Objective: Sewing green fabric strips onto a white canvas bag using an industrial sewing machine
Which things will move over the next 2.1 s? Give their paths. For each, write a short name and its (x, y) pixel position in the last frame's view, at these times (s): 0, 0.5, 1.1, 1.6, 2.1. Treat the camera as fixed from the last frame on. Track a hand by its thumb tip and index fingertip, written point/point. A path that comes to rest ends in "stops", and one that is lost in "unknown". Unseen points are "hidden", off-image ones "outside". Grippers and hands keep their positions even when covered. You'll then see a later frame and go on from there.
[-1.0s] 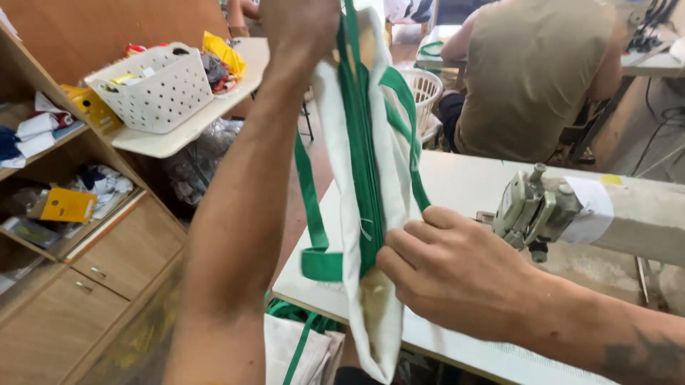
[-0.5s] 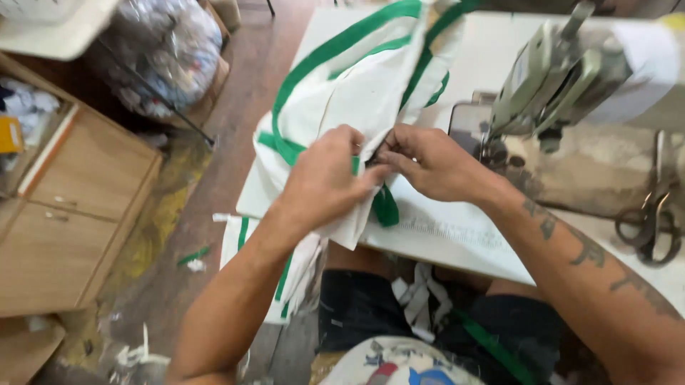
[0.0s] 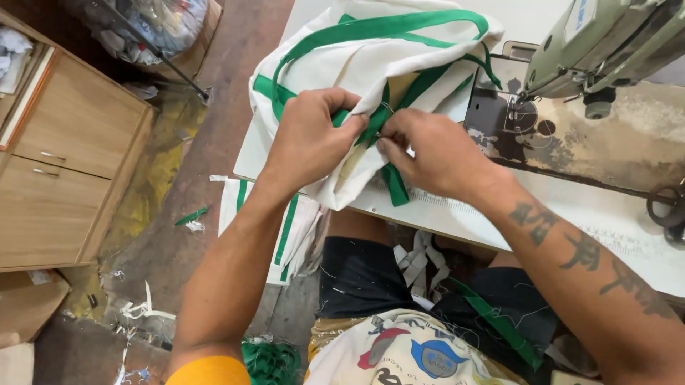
white canvas bag with green straps: (359, 80) (333, 90) (348, 220) (37, 349) (186, 235)
left hand: (367, 121)/(372, 110) (283, 171)/(292, 154) (308, 180)/(226, 126) outside (100, 260)/(123, 252)
right hand: (384, 143)/(384, 139) (392, 125)/(396, 114) (402, 157)/(395, 111) (371, 132)/(392, 114) (342, 169)/(347, 138)

